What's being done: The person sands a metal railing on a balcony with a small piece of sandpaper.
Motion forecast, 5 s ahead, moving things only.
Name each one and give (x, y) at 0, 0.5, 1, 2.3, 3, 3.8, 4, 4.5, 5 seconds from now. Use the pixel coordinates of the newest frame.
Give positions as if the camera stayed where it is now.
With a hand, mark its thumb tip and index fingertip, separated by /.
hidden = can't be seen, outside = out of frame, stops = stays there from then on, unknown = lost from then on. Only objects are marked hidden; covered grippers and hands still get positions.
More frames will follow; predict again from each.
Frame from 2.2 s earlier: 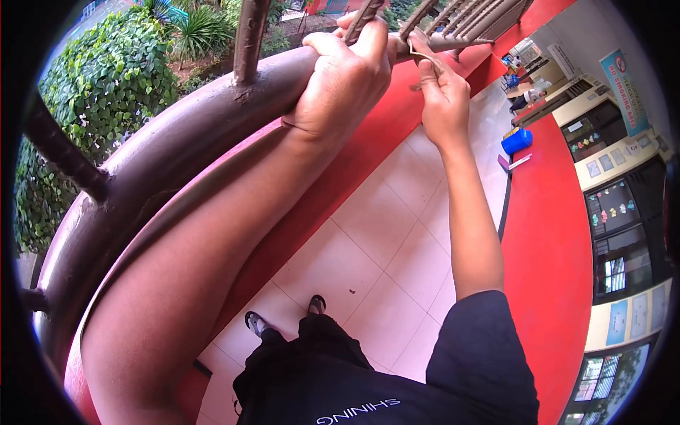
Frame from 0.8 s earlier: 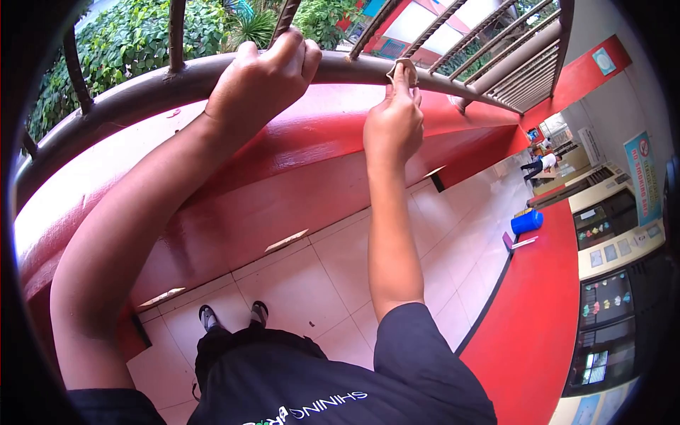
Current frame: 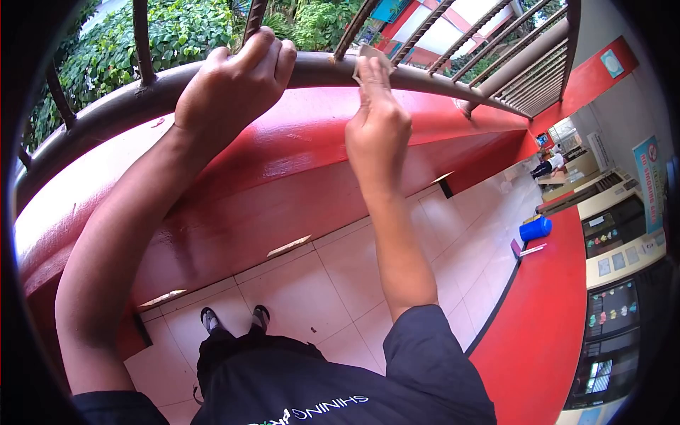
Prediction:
small brown piece of sandpaper: (373, 62) (361, 62) (362, 65) (413, 73) (427, 71) (323, 322) (315, 339) (337, 262) (332, 332)
left hand: (261, 62)/(275, 43) (260, 63)/(273, 44) (260, 62)/(273, 44) (263, 69)/(280, 47) (265, 70)/(282, 45) (286, 62)/(312, 38) (282, 67)/(309, 42) (264, 73)/(287, 47) (264, 102)/(284, 58)
right hand: (367, 97)/(362, 62) (361, 89)/(350, 61) (370, 93)/(361, 64) (412, 91)/(412, 69) (420, 87)/(420, 68) (344, 352)/(345, 351) (331, 356)/(337, 349) (338, 261)/(330, 251) (320, 400)/(321, 401)

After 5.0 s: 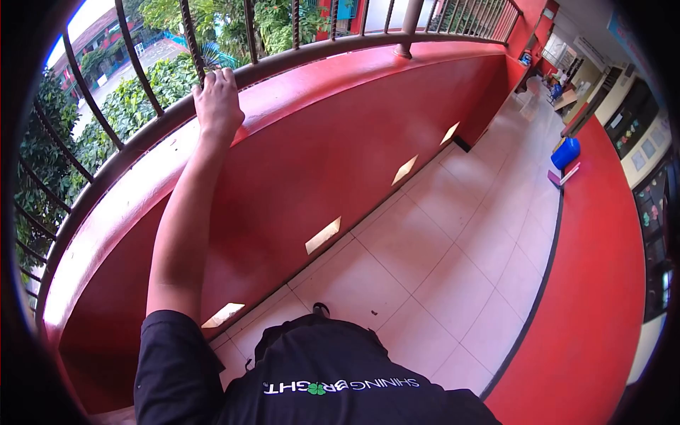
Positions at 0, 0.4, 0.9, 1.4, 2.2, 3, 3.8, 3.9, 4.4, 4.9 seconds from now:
small brown piece of sandpaper: (369, 288) (382, 331) (398, 290) (415, 182) hidden (307, 46) (276, 48) (267, 56) (266, 61) (280, 56)
left hand: (226, 104)/(226, 77) (228, 106)/(226, 67) (228, 99)/(199, 77) (211, 71)/(191, 100) (205, 75)/(192, 97) (210, 73)/(197, 94) stops
right hand: (381, 369)/(383, 370) (381, 328)/(380, 327) (395, 285)/(394, 286) (417, 179)/(412, 176) (318, 41)/(312, 46) (305, 64)/(302, 50) (279, 57)/(272, 51) (272, 64)/(265, 57) (274, 80)/(265, 67) (283, 77)/(276, 61)

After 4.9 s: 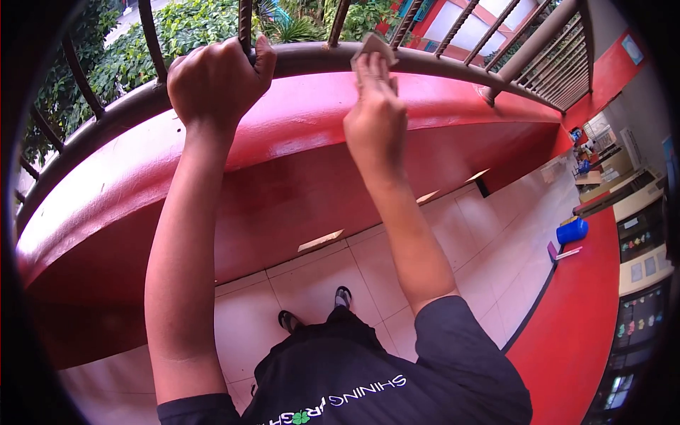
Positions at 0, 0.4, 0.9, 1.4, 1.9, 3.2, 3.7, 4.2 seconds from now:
small brown piece of sandpaper: (374, 52) (403, 52) (379, 51) (373, 44) (373, 50) (405, 63) (420, 62) (412, 63)
right hand: (367, 84)/(365, 56) (394, 73)/(396, 53) (384, 63)/(378, 40) (378, 55)/(365, 35) (356, 59)/(362, 37) (408, 78)/(399, 51) (417, 80)/(412, 51) (411, 76)/(405, 51)

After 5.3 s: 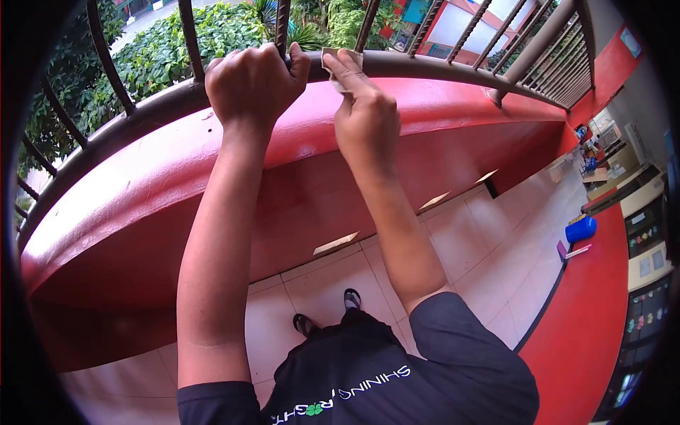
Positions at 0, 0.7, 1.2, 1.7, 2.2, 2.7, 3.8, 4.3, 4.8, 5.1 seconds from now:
small brown piece of sandpaper: (341, 66) (342, 60) (344, 58) (405, 96) (366, 63) (377, 61) (389, 66) (328, 46) (423, 83) (475, 108)
left hand: (292, 47)/(264, 69) (291, 41)/(266, 67) (176, 54)/(149, 41) (208, 60)/(187, 87) (211, 61)/(190, 87) (211, 60)/(189, 84) (210, 63)/(192, 84) (209, 70)/(189, 91) stops
right hand: (351, 86)/(330, 58) (349, 64)/(337, 44) (347, 67)/(340, 53) (412, 107)/(405, 86) (363, 82)/(355, 52) (376, 78)/(364, 57) (395, 80)/(388, 59) (325, 44)/(330, 50) (436, 88)/(426, 71) (496, 116)/(487, 111)

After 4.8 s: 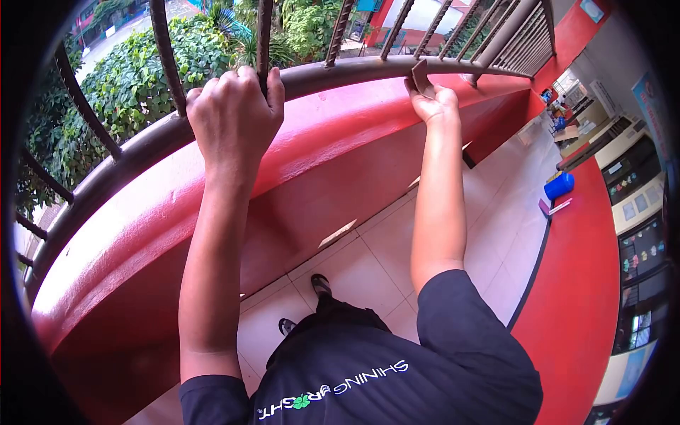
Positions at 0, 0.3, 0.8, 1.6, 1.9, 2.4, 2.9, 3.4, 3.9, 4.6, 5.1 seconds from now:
small brown piece of sandpaper: (421, 78) (460, 93) (426, 67) (425, 67) (420, 71) (391, 61) (399, 60) (402, 61) (412, 59) (363, 58) (302, 82)
left hand: (274, 72)/(246, 90) (273, 70)/(245, 91) (272, 65)/(248, 81) (267, 70)/(248, 82) (261, 77)/(241, 84) (258, 78)/(239, 85) (259, 78)/(238, 85) (258, 79)/(237, 84) (266, 77)/(243, 83) (268, 77)/(243, 82) (275, 79)/(248, 91)
right hand: (432, 81)/(422, 68) (479, 98)/(470, 94) (452, 77)/(432, 55) (460, 76)/(423, 58) (459, 71)/(420, 57) (437, 69)/(400, 52) (449, 65)/(402, 50) (444, 64)/(400, 54) (442, 71)/(387, 59) (400, 56)/(373, 50) (391, 63)/(353, 54)

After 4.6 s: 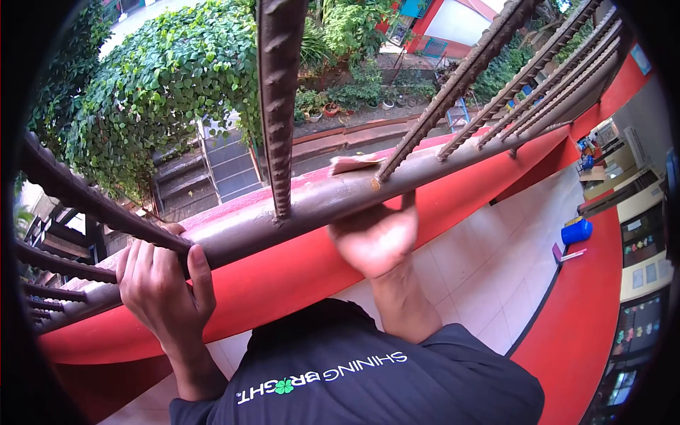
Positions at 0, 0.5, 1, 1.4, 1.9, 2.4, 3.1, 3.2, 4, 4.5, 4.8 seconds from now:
small brown piece of sandpaper: (355, 168) (265, 195) (282, 184) (295, 180) (265, 190) (260, 198) (364, 165) (249, 198) (298, 182) (324, 227) (223, 273)
left hand: (195, 242)/(174, 233) (204, 247)/(178, 254) (222, 278)/(155, 223) (210, 299)/(159, 245) (206, 310)/(165, 262) (202, 312)/(163, 270) (205, 314)/(162, 271) (205, 313)/(163, 270) (206, 313)/(160, 269) (208, 314)/(163, 271) (203, 312)/(160, 269)
right hand: (415, 166)/(372, 156) (399, 175)/(342, 155) (399, 219)/(295, 179) (391, 210)/(284, 188) (387, 228)/(295, 172) (341, 233)/(251, 189) (409, 209)/(352, 162) (327, 223)/(248, 196) (413, 214)/(326, 164) (374, 222)/(295, 185) (270, 248)/(226, 230)

